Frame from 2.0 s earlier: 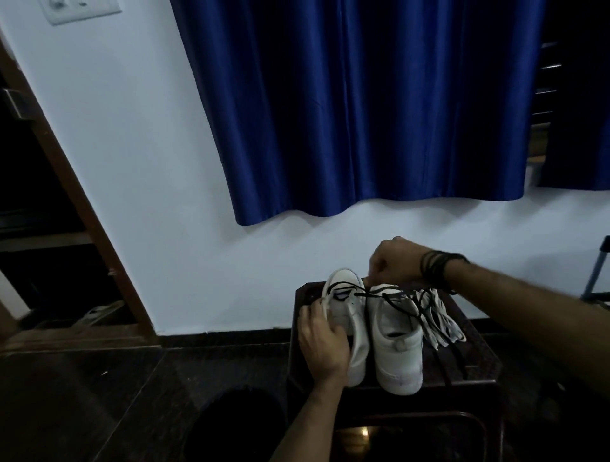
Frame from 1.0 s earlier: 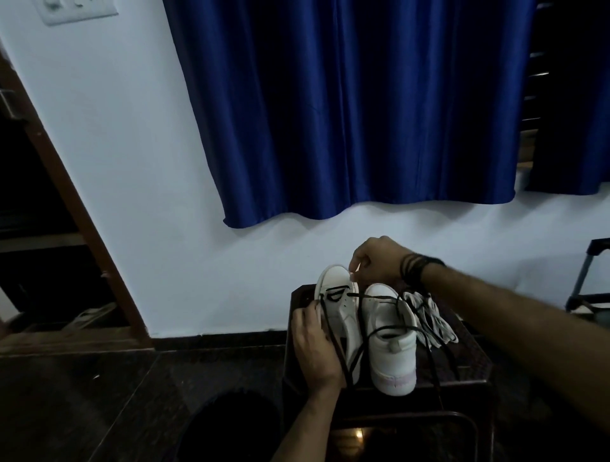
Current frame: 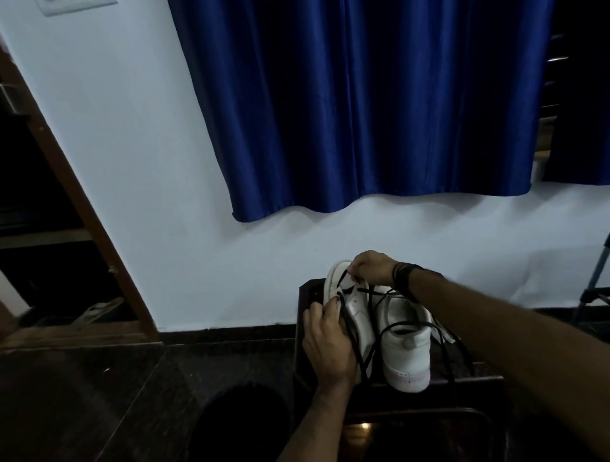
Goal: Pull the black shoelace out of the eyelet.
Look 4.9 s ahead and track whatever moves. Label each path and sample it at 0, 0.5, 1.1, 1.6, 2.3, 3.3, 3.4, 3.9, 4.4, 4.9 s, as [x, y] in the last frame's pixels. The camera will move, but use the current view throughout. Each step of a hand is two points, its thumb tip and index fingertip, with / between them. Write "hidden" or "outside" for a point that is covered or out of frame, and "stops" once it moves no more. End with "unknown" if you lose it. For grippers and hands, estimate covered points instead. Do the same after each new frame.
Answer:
black shoelace: [351, 286] [351, 290] [339, 297] [348, 286] [339, 299] [357, 279] [350, 281] [333, 292] [349, 284] [345, 294]
white sneaker: [355, 318] [356, 322] [356, 326] [356, 324] [358, 328] [356, 327] [355, 326] [359, 335] [355, 327] [355, 327]
left hand: [337, 312]/[336, 303] [333, 310]/[335, 308] [330, 307]/[329, 300] [332, 302]/[330, 302] [334, 300]/[332, 297] [328, 306]/[329, 307] [327, 307]/[328, 309] [329, 302]/[332, 302] stops
right hand: [353, 270]/[357, 281] [349, 276]/[348, 278] [339, 286]/[338, 285] [366, 278]/[369, 272] [353, 291]/[353, 293] [378, 261]/[387, 255] [366, 265]/[375, 258] [342, 288]/[342, 289] [368, 267]/[369, 264] [344, 278]/[350, 281]

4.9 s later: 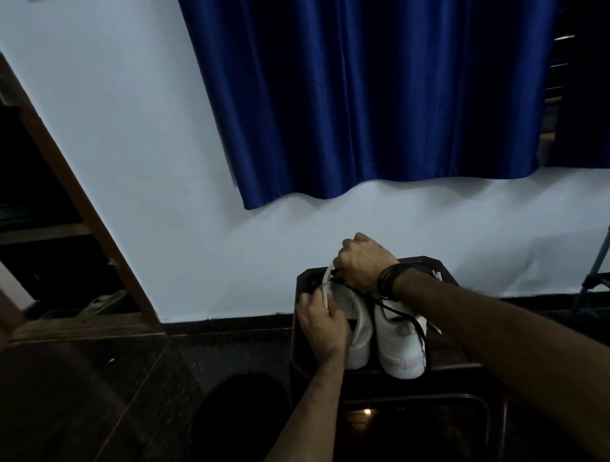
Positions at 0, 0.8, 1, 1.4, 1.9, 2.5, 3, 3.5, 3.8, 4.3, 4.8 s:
black shoelace: [341, 282] [335, 279] [331, 280] [347, 263] [364, 276] [347, 269] [363, 266] [357, 259] [354, 221] [360, 215] [343, 233]
left hand: [327, 291]/[330, 294] [326, 295]/[330, 297] [328, 294]/[331, 289] [330, 290]/[330, 293] [328, 292]/[329, 293] [330, 299]/[329, 286] [338, 294]/[339, 289] [338, 291]/[337, 291] [338, 293]/[338, 295] [347, 293]/[343, 309] [343, 223]/[341, 233]
right hand: [340, 266]/[347, 268] [337, 275]/[326, 268] [340, 270]/[332, 267] [367, 243]/[363, 232] [367, 256]/[380, 257] [351, 256]/[349, 262] [348, 234]/[344, 242] [351, 227]/[355, 251] [347, 199]/[360, 198] [360, 195]/[363, 202] [342, 213]/[321, 204]

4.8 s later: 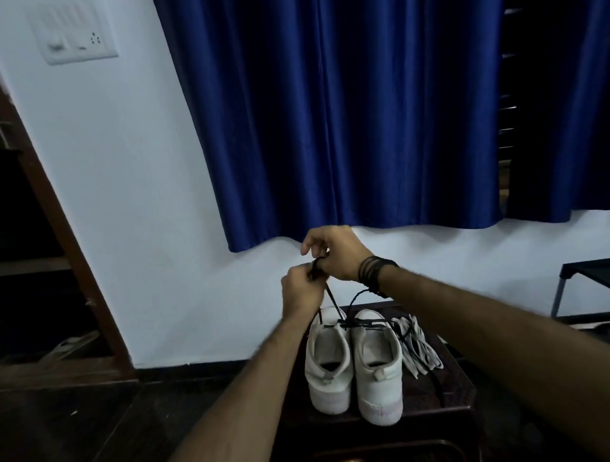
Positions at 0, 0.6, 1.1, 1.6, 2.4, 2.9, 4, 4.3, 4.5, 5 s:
black shoelace: [324, 281] [308, 302] [322, 282] [311, 300] [330, 294] [279, 280] [324, 326] stops
left hand: [325, 272]/[323, 281] [312, 277]/[315, 288] [344, 332]/[325, 330] [339, 304]/[335, 318] [335, 324]/[333, 321] [342, 322]/[334, 325] [310, 338]/[305, 334] [311, 347]/[310, 340] stops
right hand: [323, 263]/[304, 255] [317, 307]/[316, 310] [331, 255]/[316, 261] [308, 278]/[291, 264] [347, 288]/[345, 291] [299, 250]/[296, 259] [344, 328]/[342, 321] [344, 327]/[337, 323] [344, 326]/[339, 326] [336, 315]/[334, 303]

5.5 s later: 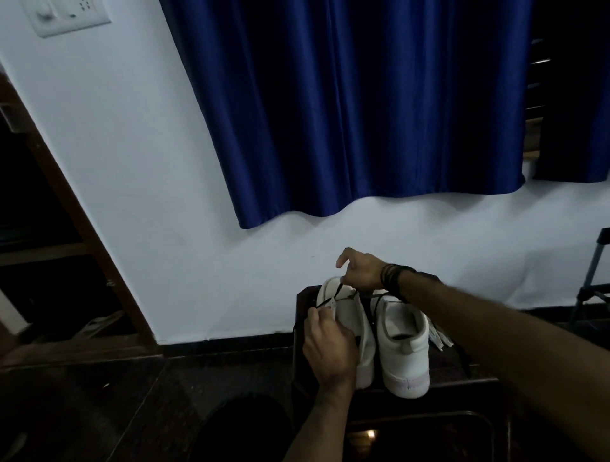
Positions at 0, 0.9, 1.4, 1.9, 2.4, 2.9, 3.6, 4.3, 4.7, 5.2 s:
black shoelace: [336, 291] [335, 301] [346, 297] [353, 299] [354, 299] [292, 312] [294, 320] [299, 329] [382, 349] [383, 348]
left hand: [339, 329]/[338, 321] [349, 332]/[341, 327] [338, 329]/[336, 302] [344, 291]/[347, 299] [347, 294]/[349, 297] [343, 300]/[348, 297] [349, 304]/[351, 306] [337, 299]/[342, 298] [343, 302]/[345, 288] [318, 296]/[315, 283]
right hand: [342, 277]/[338, 270] [345, 292]/[355, 298] [360, 296]/[359, 306] [360, 297]/[354, 301] [361, 296]/[363, 292] [358, 297]/[362, 290] [356, 297]/[362, 291] [361, 297]/[363, 289] stops

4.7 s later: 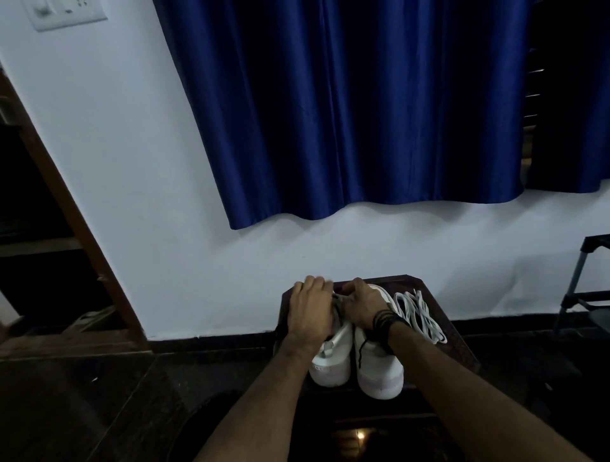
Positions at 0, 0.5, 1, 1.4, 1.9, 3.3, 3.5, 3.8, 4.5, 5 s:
black shoelace: [360, 350] [361, 349] [361, 346] [361, 349] [360, 349] [317, 195] [324, 218] [324, 272] [314, 263] [317, 305]
white sneaker: [333, 339] [330, 336] [331, 338] [331, 338] [324, 333] [319, 333] stops
left hand: [324, 303]/[327, 289] [300, 295]/[297, 283] [328, 305]/[325, 302] [322, 300]/[323, 302] [308, 294]/[313, 290] [307, 125]/[316, 150] [323, 143]/[330, 169] [318, 286]/[313, 273] [304, 233]/[318, 247] [299, 289]/[305, 291]
right hand: [342, 298]/[346, 291] [342, 297]/[344, 292] [334, 297]/[331, 300] [333, 297]/[332, 300] [343, 297]/[338, 296] [322, 295]/[331, 267] [312, 279]/[311, 281] [325, 263]/[316, 271] [317, 292]/[309, 289] [328, 295]/[315, 286]

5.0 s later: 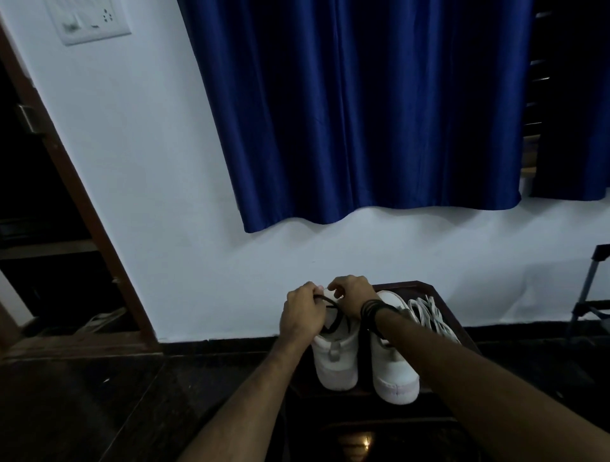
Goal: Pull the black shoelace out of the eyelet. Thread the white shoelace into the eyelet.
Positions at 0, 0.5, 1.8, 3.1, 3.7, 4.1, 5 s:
black shoelace: [332, 310] [326, 313] [250, 268] [209, 373] hidden hidden hidden
left hand: [315, 294]/[320, 296] [314, 313]/[312, 303] [241, 219]/[244, 225] [198, 340]/[205, 357] [224, 423]/[217, 420] [235, 375]/[232, 372] [372, 317]/[367, 310]
right hand: [343, 300]/[330, 291] [335, 287]/[330, 290] [228, 285]/[257, 261] [222, 371]/[218, 368] [230, 426]/[235, 407] [233, 376]/[236, 361] [390, 321]/[387, 326]

